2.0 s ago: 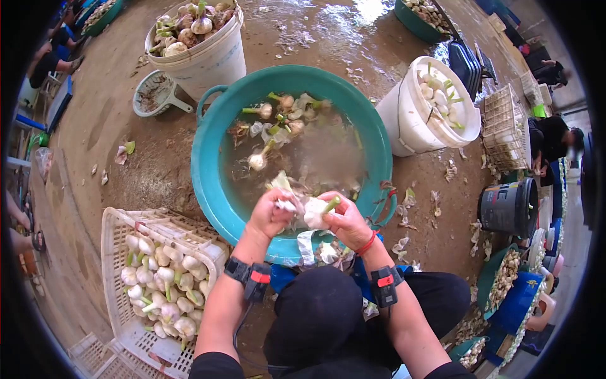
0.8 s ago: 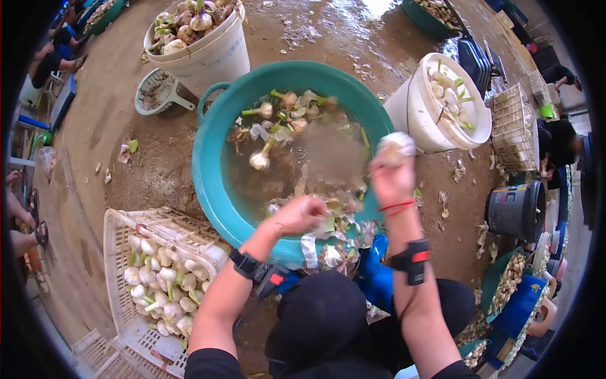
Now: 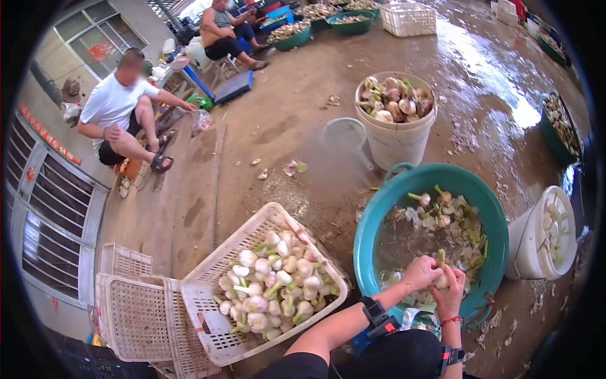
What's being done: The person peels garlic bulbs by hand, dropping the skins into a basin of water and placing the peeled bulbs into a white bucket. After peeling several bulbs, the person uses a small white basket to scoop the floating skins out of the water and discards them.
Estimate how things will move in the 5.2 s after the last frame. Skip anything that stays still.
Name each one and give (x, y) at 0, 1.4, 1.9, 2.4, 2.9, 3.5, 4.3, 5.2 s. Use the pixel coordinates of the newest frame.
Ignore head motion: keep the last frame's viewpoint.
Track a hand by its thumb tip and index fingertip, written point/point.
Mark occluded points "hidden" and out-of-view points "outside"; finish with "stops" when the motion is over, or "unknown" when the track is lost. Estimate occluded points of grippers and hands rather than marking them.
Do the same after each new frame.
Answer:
garlic bulb with green stem: (440, 278) (466, 285) (367, 273) hidden hidden hidden hidden hidden
garlic bulb with green stem: (424, 199) (424, 199) (423, 203) (421, 206) (450, 232) (459, 238) (480, 237) (480, 244)
left hand: (441, 271)/(440, 268) (428, 297)/(429, 294) (435, 283)/(434, 276) (419, 211)/(419, 211) (449, 223)/(447, 226) (459, 233)/(460, 231) (454, 251)/(459, 247) (471, 238)/(471, 240)
right hand: (433, 290)/(446, 268) (478, 274)/(469, 271) (386, 263)/(377, 256) (466, 250)/(468, 242) (446, 242)/(455, 223) (471, 234)/(457, 239) (496, 223)/(483, 220) (492, 231)/(486, 231)

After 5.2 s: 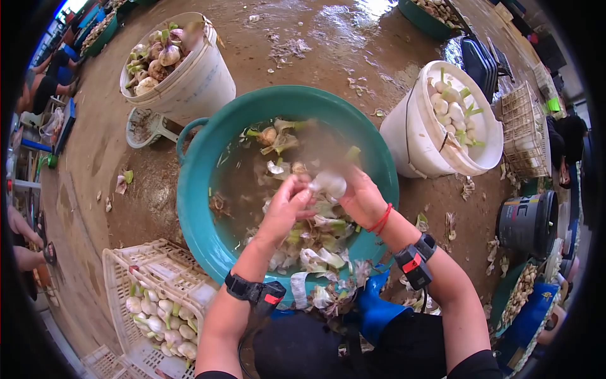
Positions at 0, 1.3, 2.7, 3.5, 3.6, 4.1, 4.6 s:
garlic bulb with green stem: (300, 172) (331, 188) (322, 184) (330, 195) (334, 192) (461, 116) hidden
garlic bulb with green stem: (268, 136) (268, 136) (268, 136) (268, 136) (268, 136) (260, 139) (316, 175)
left hand: (308, 186)/(311, 187) (320, 185)/(323, 182) (315, 179)/(313, 179) (318, 195)/(317, 191) (316, 193)/(316, 192) (258, 151)/(255, 135) (307, 170)/(307, 169)
right hand: (342, 162)/(330, 166) (326, 204)/(326, 169) (343, 172)/(321, 192) (330, 201)/(328, 177) (333, 199)/(327, 179) (460, 117)/(444, 97) (319, 196)/(315, 164)

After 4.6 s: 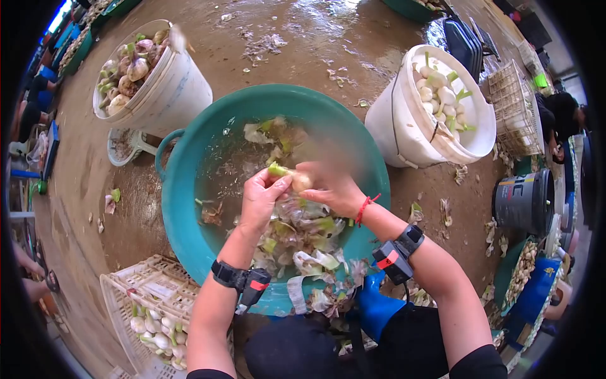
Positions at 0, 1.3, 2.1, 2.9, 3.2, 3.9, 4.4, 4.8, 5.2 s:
garlic bulb with green stem: (299, 181) (300, 201) (328, 277) (405, 326) hidden hidden hidden hidden hidden
small white strainer basket with handle: (126, 145) (126, 145) (126, 145) (126, 145) (126, 145) (126, 145) (123, 144) (55, 181) (197, 213)
left hand: (289, 176)/(290, 175) (274, 201)/(270, 191) (286, 289)/(286, 294) outside (359, 349)/(363, 325) (142, 154)/(138, 158) (121, 161)/(125, 163) (79, 259)/(81, 259) (170, 303)/(161, 299)
right hand: (304, 203)/(298, 169) (294, 213)/(288, 192) (354, 264)/(310, 256) (435, 286)/(399, 302) (468, 177)/(467, 177) (380, 194)/(384, 164) (380, 193)/(383, 164) (378, 193)/(386, 164) (386, 180)/(387, 154)

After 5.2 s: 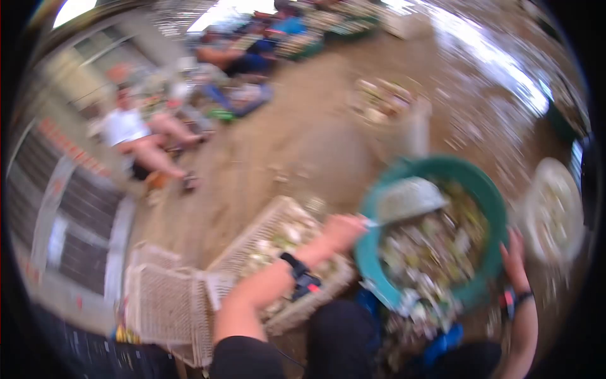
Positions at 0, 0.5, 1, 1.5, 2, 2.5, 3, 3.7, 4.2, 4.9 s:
small white strainer basket with handle: (409, 200) (415, 201) (456, 202) (405, 227) (441, 255) (444, 274) (484, 302) hidden (416, 186) (454, 245)
clump of wet garlic skins: (431, 248) (431, 248) (431, 248) (409, 264) (429, 285) (426, 295) (443, 339) outside (480, 376) (480, 376)
left hand: (363, 229)/(357, 225) (403, 211)/(400, 194) (433, 211)/(442, 186) (384, 236)/(389, 210) (423, 260)/(424, 239) (423, 264)/(428, 255) (448, 318)/(478, 272) unknown
right hand: (503, 249)/(510, 230) (483, 235)/(490, 226) (466, 221)/(473, 214) (439, 265)/(440, 261) (439, 270)/(441, 276) (505, 276)/(509, 270) unknown

